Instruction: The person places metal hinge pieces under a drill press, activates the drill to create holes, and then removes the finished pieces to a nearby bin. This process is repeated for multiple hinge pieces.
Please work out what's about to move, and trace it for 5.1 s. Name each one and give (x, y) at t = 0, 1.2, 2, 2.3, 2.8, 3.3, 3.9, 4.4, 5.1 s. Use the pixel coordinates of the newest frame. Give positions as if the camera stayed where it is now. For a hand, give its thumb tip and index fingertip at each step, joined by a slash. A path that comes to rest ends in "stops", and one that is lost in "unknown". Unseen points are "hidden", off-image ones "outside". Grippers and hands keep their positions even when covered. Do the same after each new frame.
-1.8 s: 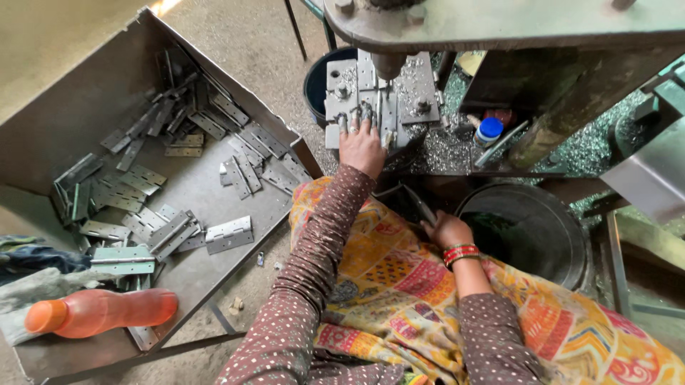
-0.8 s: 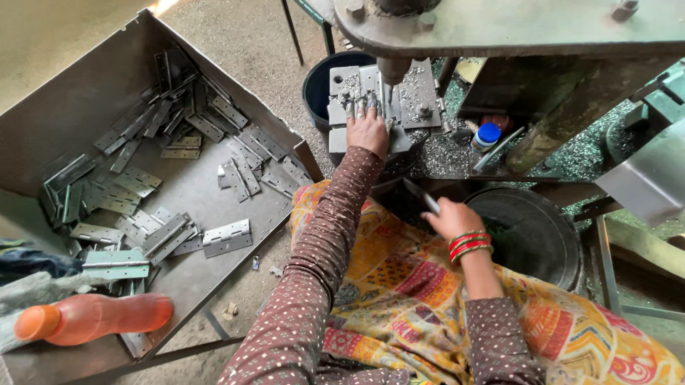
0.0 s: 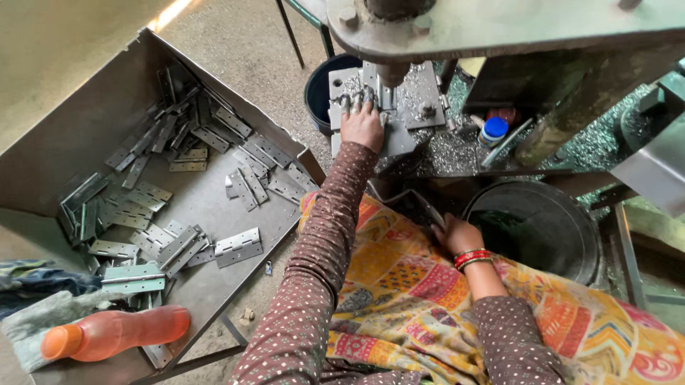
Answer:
metal drill press lever: (428, 210) (425, 195) (429, 205) (430, 198) (430, 197) (429, 204) (429, 199) (430, 203) (453, 203)
steel butt hinge: (378, 86) (365, 126) (381, 121) (381, 122) (383, 122) (382, 121) (380, 108) (381, 97) (376, 84)
left hand: (381, 118)/(373, 116) (359, 143)/(360, 119) (397, 143)/(374, 132) (389, 152)/(376, 140) (388, 155)/(377, 140) (380, 149)/(375, 140) (380, 144)/(376, 137) (378, 140)/(377, 132) (342, 155)/(335, 139)
right hand: (430, 221)/(445, 221) (437, 196)/(448, 195) (428, 225)/(450, 228) (436, 219)/(454, 217) (434, 217)/(453, 215) (429, 224)/(447, 220) (433, 219)/(451, 215) (431, 223)/(447, 220) (444, 214)/(463, 211)

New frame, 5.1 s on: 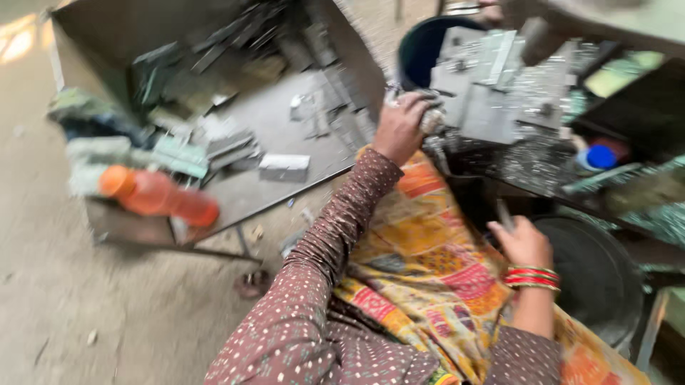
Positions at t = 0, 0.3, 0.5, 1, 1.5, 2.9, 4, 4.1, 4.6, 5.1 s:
metal drill press lever: (504, 216) (504, 200) (507, 204) (498, 202) (494, 197) (486, 200) (479, 214) (483, 205) (480, 208) (479, 212)
steel butt hinge: (316, 113) (316, 113) (313, 110) (329, 119) (388, 108) (481, 103) (483, 90) (485, 87) (494, 73) (495, 62)
left hand: (423, 121)/(424, 101) (321, 124)/(301, 109) (327, 122)/(300, 103) (336, 121)/(312, 102) (387, 122)/(375, 94) (457, 131)/(457, 122) (465, 123)/(461, 119) (465, 122)/(463, 116) (468, 120)/(468, 116) (472, 99)/(466, 101)
right hand: (491, 223)/(510, 227) (513, 214)/(525, 217) (518, 219)/(529, 221) (508, 218)/(517, 220) (500, 211)/(507, 213) (487, 210)/(497, 211) (471, 226)/(487, 233) (475, 225)/(493, 230) (474, 224)/(490, 229) (471, 226)/(486, 232)

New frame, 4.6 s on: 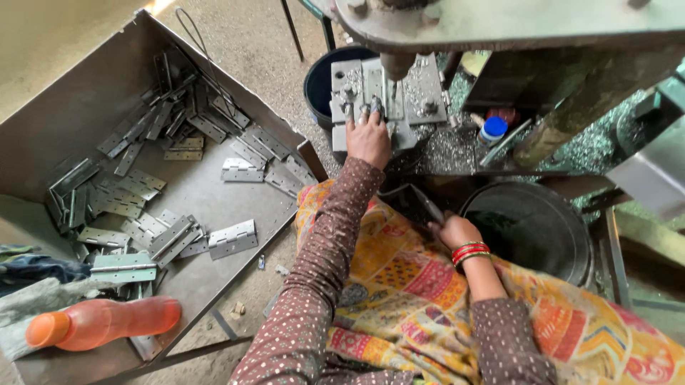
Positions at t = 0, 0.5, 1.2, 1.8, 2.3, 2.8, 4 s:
metal drill press lever: (427, 204) (428, 208) (424, 197) (422, 193) (421, 192) (426, 208) (427, 206)
steel butt hinge: (383, 91) (381, 81) (400, 146) (383, 123) (387, 127) (384, 118) (383, 94)
left hand: (382, 134)/(381, 131) (378, 115)/(375, 119) (398, 158)/(394, 147) (378, 124)/(377, 106) (395, 151)/(379, 131) (395, 144)/(378, 135) (384, 133)/(380, 126)
right hand: (428, 220)/(444, 219) (427, 223)/(442, 223) (437, 199)/(448, 194) (433, 198)/(446, 193) (433, 200)/(445, 196) (421, 224)/(439, 222) (427, 223)/(440, 222)

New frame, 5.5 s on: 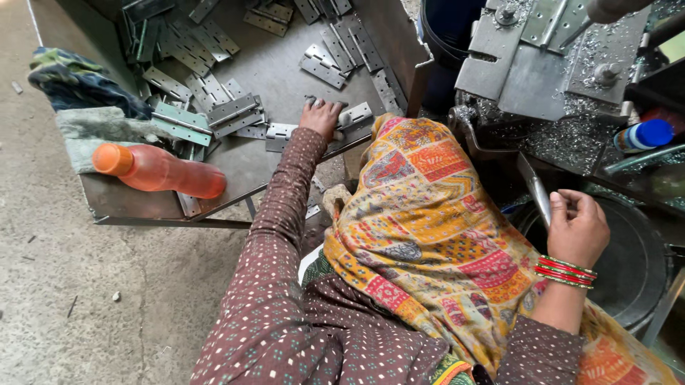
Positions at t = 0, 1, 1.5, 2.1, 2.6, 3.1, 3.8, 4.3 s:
metal drill press lever: (535, 190) (535, 190) (549, 196) (586, 211) (599, 216) (670, 273) stops
steel butt hinge: (349, 121) (354, 121) (355, 130) (469, 37) (479, 68) (540, 162) (531, 180) (492, 105)
left hand: (342, 133)/(343, 104) (340, 131)/(351, 86) (347, 126)/(355, 111) (450, 54)/(464, 26) (444, 84)/(469, 49) (505, 172)/(526, 151) (509, 183)/(519, 157) (472, 109)/(468, 91)
right hand: (556, 196)/(562, 198) (550, 194)/(556, 198) (544, 191)/(550, 193) (529, 188)/(535, 189) (524, 183)/(532, 184) (558, 184)/(543, 172) (557, 184)/(548, 175) (546, 176)/(544, 165)

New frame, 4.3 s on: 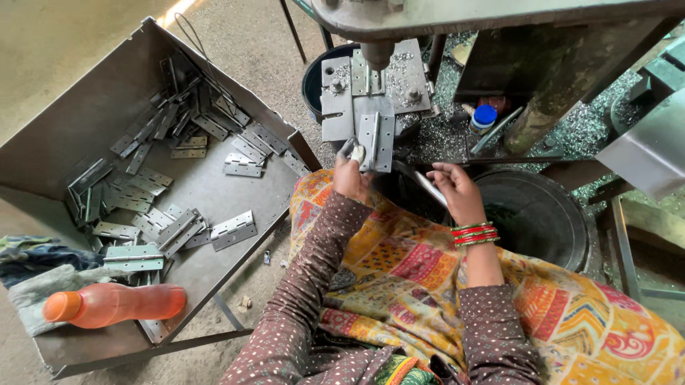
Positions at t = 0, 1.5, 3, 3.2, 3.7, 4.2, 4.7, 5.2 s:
metal drill press lever: (428, 186) (414, 177) (418, 193) (419, 181) (421, 182) (420, 194) (425, 187) (425, 187)
steel butt hinge: (376, 142) (376, 112) (374, 97) (377, 94) (374, 86) (371, 74) (391, 143) (379, 132)
left hand: (362, 151)/(355, 140) (383, 139)/(372, 132) (375, 133)/(372, 127) (378, 123)/(376, 118) (379, 121)/(374, 118) (371, 111)/(369, 110) (382, 155)/(379, 146) (368, 127)/(362, 121)
right hand: (436, 175)/(433, 167) (428, 198)/(445, 198) (421, 212)/(437, 206) (427, 204)/(446, 201) (426, 203)/(445, 203) (418, 209)/(435, 208) (442, 173)/(449, 171) (441, 171)/(448, 168)

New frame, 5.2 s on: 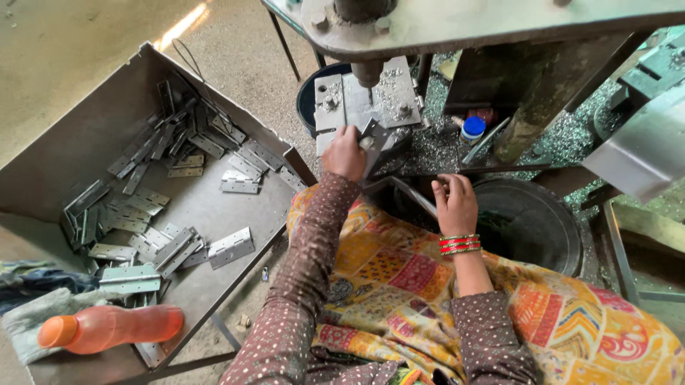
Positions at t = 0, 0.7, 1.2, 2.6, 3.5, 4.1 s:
steel butt hinge: (372, 145) (367, 132) (366, 123) (365, 113) (362, 93) (368, 87)
left hand: (361, 142)/(355, 136) (379, 154)/(360, 135) (373, 149)/(365, 144) (368, 142)/(364, 142) (364, 127)/(363, 130) (277, 195)/(266, 188)
right hand: (434, 181)/(441, 179) (433, 184)/(440, 182) (415, 220)/(434, 214) (416, 222)/(431, 218) (419, 219)/(434, 218) (432, 207)/(452, 203)

